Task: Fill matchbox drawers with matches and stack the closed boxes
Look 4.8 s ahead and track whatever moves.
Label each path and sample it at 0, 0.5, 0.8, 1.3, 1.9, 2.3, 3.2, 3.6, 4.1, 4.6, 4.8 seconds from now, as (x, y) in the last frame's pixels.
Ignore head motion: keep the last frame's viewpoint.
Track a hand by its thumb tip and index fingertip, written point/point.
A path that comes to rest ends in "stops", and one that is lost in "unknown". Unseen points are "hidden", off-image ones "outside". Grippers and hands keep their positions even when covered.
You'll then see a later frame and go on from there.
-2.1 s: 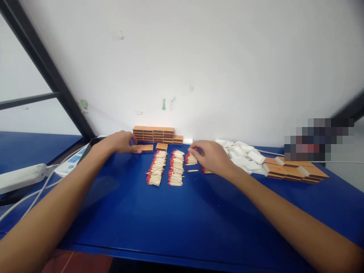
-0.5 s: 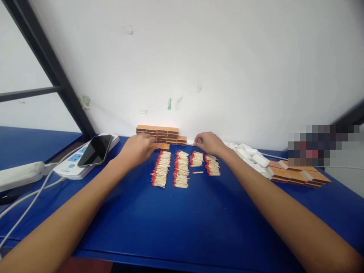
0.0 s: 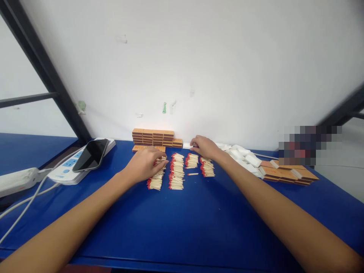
white matchbox drawer: (188, 145) (189, 163) (183, 164) (181, 163) (186, 171) (178, 161) (185, 169) (180, 164) (179, 163) (182, 168) (185, 171)
left hand: (167, 160)/(166, 159) (181, 171)/(179, 156) (181, 169)/(179, 160) (178, 169)/(177, 160) (184, 177)/(185, 167) (175, 168)/(175, 159) (182, 175)/(181, 165) (178, 170)/(177, 162) (177, 169)/(176, 161) (180, 174)/(179, 165) (182, 176)/(182, 167)
right hand: (192, 148)/(192, 148) (196, 165)/(195, 169) (196, 168)/(192, 167) (199, 173)/(201, 177) (193, 171)/(193, 174) (198, 167)/(194, 169) (191, 167)/(192, 170) (199, 164)/(197, 166) (198, 168)/(199, 171) (198, 165)/(199, 169) (195, 167)/(197, 170)

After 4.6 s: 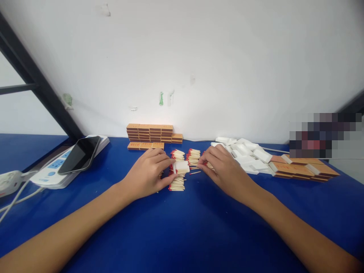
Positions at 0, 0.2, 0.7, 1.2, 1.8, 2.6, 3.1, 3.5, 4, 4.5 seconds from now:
white matchbox drawer: (181, 167) (185, 170) (187, 172) (179, 163) (180, 164) (180, 166) (186, 171) (180, 164) (184, 169) (185, 169)
red-tipped match: (194, 165) (190, 167) (187, 172) hidden hidden hidden hidden hidden hidden hidden
red-tipped match: (195, 173) (195, 173) (195, 173) (195, 173) (195, 173) (196, 170) (188, 170) hidden hidden hidden
red-tipped match: hidden hidden hidden hidden hidden hidden hidden (195, 170) (194, 165) (192, 163)
left hand: (179, 174)/(178, 164) (181, 177)/(182, 166) (183, 179)/(185, 167) (177, 171)/(176, 161) (177, 171)/(175, 161) (178, 174)/(176, 163) (183, 179)/(182, 167) (178, 172)/(176, 162) (182, 177)/(180, 166) (182, 177)/(181, 166)
right hand: (200, 163)/(201, 167) (196, 166)/(199, 169) (193, 170)/(194, 174) (202, 166)/(202, 170) (201, 170)/(200, 171) (201, 166)/(202, 170) (196, 166)/(194, 170) (201, 168)/(200, 171) (199, 166)/(200, 169) (199, 165)/(196, 166)

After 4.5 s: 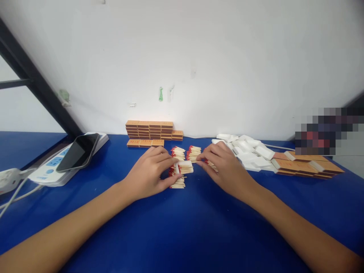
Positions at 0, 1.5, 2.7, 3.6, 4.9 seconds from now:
white matchbox drawer: (185, 167) (185, 167) (179, 159) (180, 160) (182, 163)
red-tipped match: (193, 161) (187, 165) hidden hidden hidden
left hand: (182, 175)/(181, 163) (183, 174)/(181, 163) (178, 168)/(175, 157) (178, 167)/(176, 159) (180, 170)/(177, 162)

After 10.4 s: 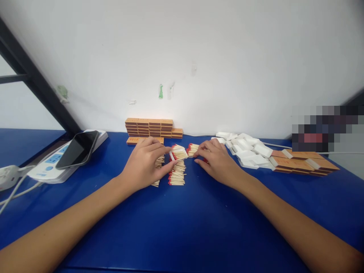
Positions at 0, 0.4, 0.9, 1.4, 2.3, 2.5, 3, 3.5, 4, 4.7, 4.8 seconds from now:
white matchbox drawer: (179, 154) (179, 154) (178, 155) (186, 165) (182, 162) (186, 166) (179, 157) (184, 164) (180, 160) (182, 163) (185, 165)
red-tipped match: hidden hidden hidden hidden (193, 158) (187, 163) hidden hidden hidden hidden hidden
red-tipped match: hidden hidden hidden hidden hidden hidden (192, 160) (187, 161) (181, 160) hidden hidden
left hand: (176, 161)/(174, 152) (178, 161)/(175, 152) (177, 162)/(174, 153) (183, 172)/(182, 161) (181, 169)/(178, 160) (184, 173)/(183, 161) (178, 165)/(174, 156) (182, 171)/(178, 161) (179, 167)/(176, 158) (181, 170)/(177, 162) (183, 172)/(180, 163)

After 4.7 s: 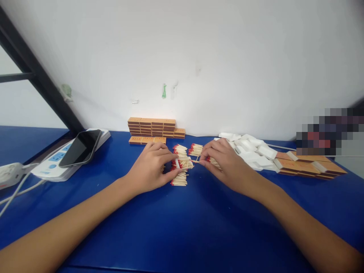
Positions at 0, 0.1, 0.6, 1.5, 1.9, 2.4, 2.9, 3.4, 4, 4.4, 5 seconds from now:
white matchbox drawer: (185, 163) (188, 165) (193, 171) (194, 172) (194, 173) (195, 172) (193, 168) (193, 165) (194, 166) (183, 152) (183, 151)
left hand: (184, 170)/(180, 162) (186, 173)/(183, 163) (189, 178)/(189, 168) (190, 180)/(190, 170) (191, 181)/(190, 169) (191, 180)/(190, 170) (189, 174)/(190, 162) (189, 172)/(188, 160) (190, 173)/(191, 159) (181, 158)/(178, 150) (181, 159)/(178, 149)
right hand: (203, 160)/(203, 164) (200, 161)/(200, 164) (198, 164)/(198, 167) (196, 170)/(198, 170) (194, 172)/(197, 173) (197, 168)/(195, 169) (201, 168)/(203, 172) (199, 167)/(200, 171) (200, 164)/(194, 165) (204, 158)/(198, 158) (199, 159)/(199, 160)

